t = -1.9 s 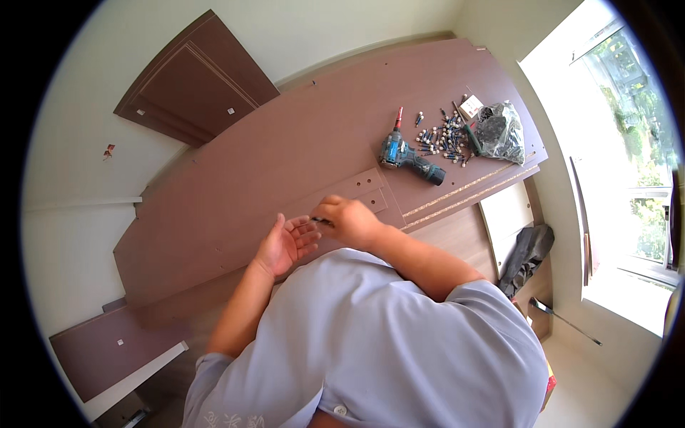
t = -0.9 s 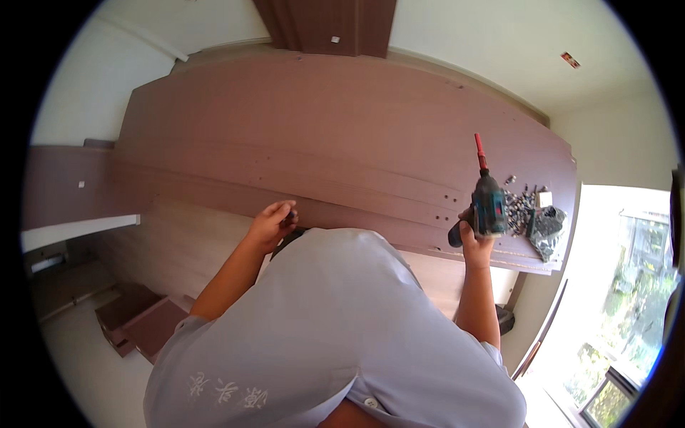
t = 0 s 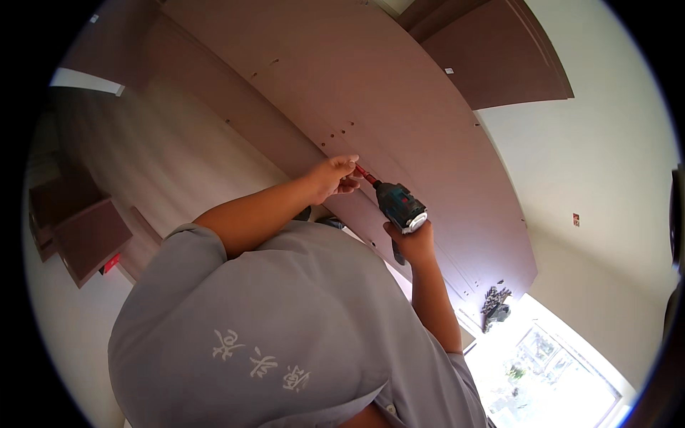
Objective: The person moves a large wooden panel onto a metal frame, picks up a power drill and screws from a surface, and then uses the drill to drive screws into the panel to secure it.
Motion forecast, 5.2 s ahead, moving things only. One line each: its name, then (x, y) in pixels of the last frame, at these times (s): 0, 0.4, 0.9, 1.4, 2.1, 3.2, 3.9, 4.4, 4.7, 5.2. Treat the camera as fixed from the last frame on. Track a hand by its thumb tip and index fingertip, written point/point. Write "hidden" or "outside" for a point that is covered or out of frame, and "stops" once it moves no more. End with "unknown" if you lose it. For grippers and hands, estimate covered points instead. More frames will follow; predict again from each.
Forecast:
blue and black cordless drill with red bit: (400, 209) (400, 137) (384, 118) (379, 118) (382, 164) (377, 166) (427, 187) (439, 253) (442, 258) (442, 258)
small dark connector screw: (354, 165) (352, 124) (348, 122) (347, 123) (352, 138) stops
small dark connector screw: hidden hidden hidden hidden (333, 133) (349, 162) (344, 151) stops
left hand: (354, 165)/(359, 164) (315, 113)/(322, 102) (316, 112)/(325, 101) (316, 115)/(324, 99) (321, 101)/(342, 119) (320, 148)/(322, 115) (316, 143)/(319, 110) (299, 211)/(301, 195) (316, 255)/(316, 247) (343, 279)/(335, 268)
right hand: (386, 224)/(395, 213) (396, 159)/(403, 158) (394, 144)/(404, 136) (392, 142)/(400, 135) (376, 189)/(381, 177) (397, 185)/(402, 174) (428, 207)/(432, 185) (435, 260)/(443, 240) (459, 273)/(469, 263) (497, 274)/(494, 279)

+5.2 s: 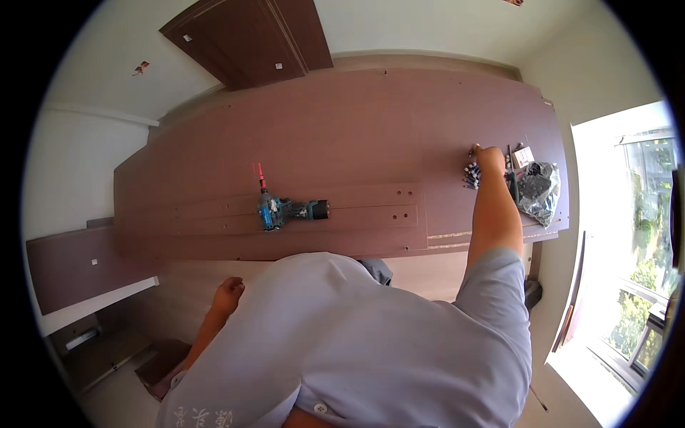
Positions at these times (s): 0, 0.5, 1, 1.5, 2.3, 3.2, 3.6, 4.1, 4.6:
blue and black cordless drill with red bit: (281, 211) (281, 211) (298, 202) (219, 226) (191, 234) (187, 205) (187, 204) (167, 217) (175, 219)
small dark connector screw: hidden (311, 191) (230, 249) (198, 227) (194, 221) (181, 218) (182, 218) hidden hidden
small dark connector screw: hidden (312, 196) (221, 254) (191, 231) hidden hidden hidden (185, 216) (182, 218)
left hand: (243, 286)/(241, 281) (244, 245)/(257, 240) (216, 243)/(219, 239) (187, 226)/(187, 223) (185, 222)/(185, 219) (183, 207)/(188, 205) (184, 205)/(188, 203) (179, 212)/(182, 210) (178, 214)/(184, 212)
right hand: (476, 147)/(485, 155) (311, 199)/(312, 194) (315, 222)/(301, 190) (216, 251)/(214, 226) (191, 252)/(187, 240) (183, 216)/(190, 207) (184, 217)/(191, 206) (167, 237)/(167, 224) (173, 237)/(174, 223)

